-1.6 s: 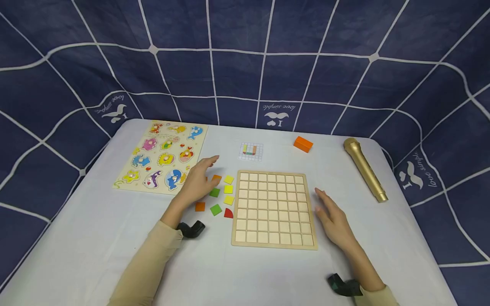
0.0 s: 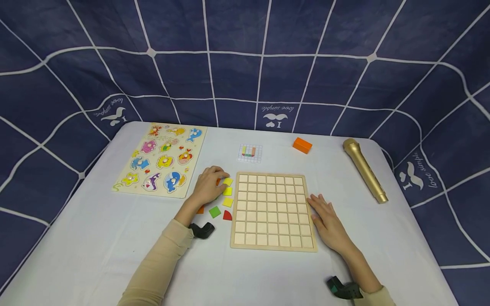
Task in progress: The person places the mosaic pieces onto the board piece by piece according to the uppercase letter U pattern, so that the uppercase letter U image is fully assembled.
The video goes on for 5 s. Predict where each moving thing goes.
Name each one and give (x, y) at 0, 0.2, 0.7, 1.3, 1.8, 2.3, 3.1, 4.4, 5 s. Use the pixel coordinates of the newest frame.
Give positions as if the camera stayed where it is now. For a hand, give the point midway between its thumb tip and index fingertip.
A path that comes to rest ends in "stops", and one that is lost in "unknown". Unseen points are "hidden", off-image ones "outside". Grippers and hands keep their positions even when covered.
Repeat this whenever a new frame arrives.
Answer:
yellow square tile: (227, 181) (228, 181) (228, 181) (228, 173) (245, 178) (252, 184) stops
left hand: (224, 182) (224, 181) (224, 181) (225, 176) (241, 181) (249, 186) (245, 180) (224, 192) (224, 194)

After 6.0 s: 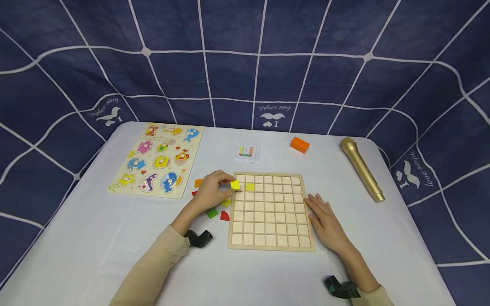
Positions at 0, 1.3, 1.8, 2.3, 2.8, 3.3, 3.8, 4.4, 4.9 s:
yellow square tile: (235, 184) (250, 196) stops
yellow square tile: (226, 202) (226, 202) (226, 202) (226, 202) (226, 202) (226, 200) (227, 198) (244, 200) (250, 205)
left hand: (230, 188) (235, 190) (222, 197) (222, 201) (222, 203) (222, 204) (222, 201) (241, 204) (247, 208)

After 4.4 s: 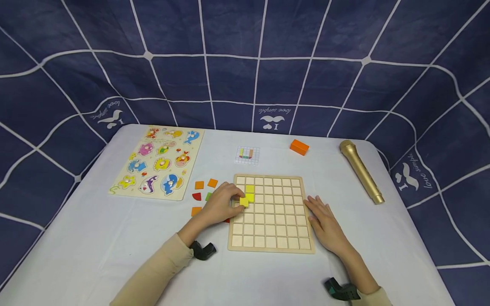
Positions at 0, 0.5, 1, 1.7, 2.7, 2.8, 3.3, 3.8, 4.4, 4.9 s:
red quarter-circle tile: (197, 196) (197, 196) (197, 196) (197, 196) (197, 196) (197, 196) (197, 197) (204, 195) (241, 207) (249, 216)
left hand: (241, 205) (247, 209) (235, 199) (197, 194) (195, 198) (194, 198) (195, 200) (203, 199) (241, 213) (249, 220)

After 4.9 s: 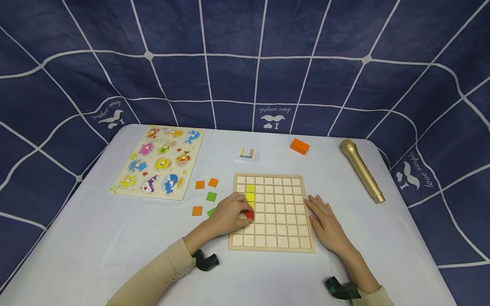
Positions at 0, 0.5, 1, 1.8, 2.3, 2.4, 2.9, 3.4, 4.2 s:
green square tile: (211, 196) (211, 196) (211, 196) (211, 196) (211, 197) (211, 197) (213, 195) (248, 207) (260, 217)
left hand: (250, 220) (247, 214) (209, 196) (207, 199) (207, 199) (208, 199) (210, 200) (246, 211) (258, 218)

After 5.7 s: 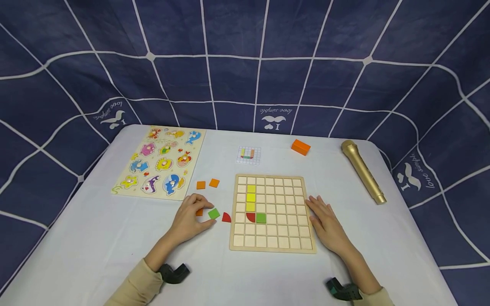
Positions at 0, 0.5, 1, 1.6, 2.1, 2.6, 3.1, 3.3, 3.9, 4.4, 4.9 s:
green square tile: (214, 213) (213, 213) (215, 212) (256, 211) (271, 218) stops
left hand: (210, 217) (210, 217) (211, 216) (253, 215) (268, 222) (267, 218) (229, 211) (225, 215) (224, 219) stops

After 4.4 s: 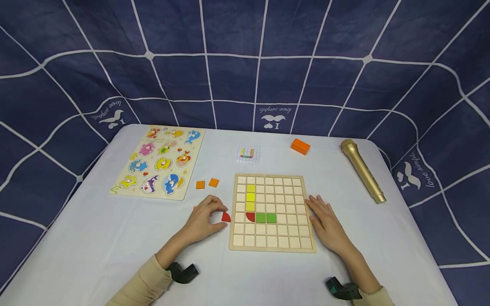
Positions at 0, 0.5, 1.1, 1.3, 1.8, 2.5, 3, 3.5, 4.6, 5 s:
red quarter-circle tile: (226, 218) (226, 218) (247, 210) (267, 212) (283, 216) stops
left hand: (224, 221) (223, 221) (245, 213) (266, 214) (283, 219) (285, 223) (284, 222) (282, 222) (197, 206) (196, 211)

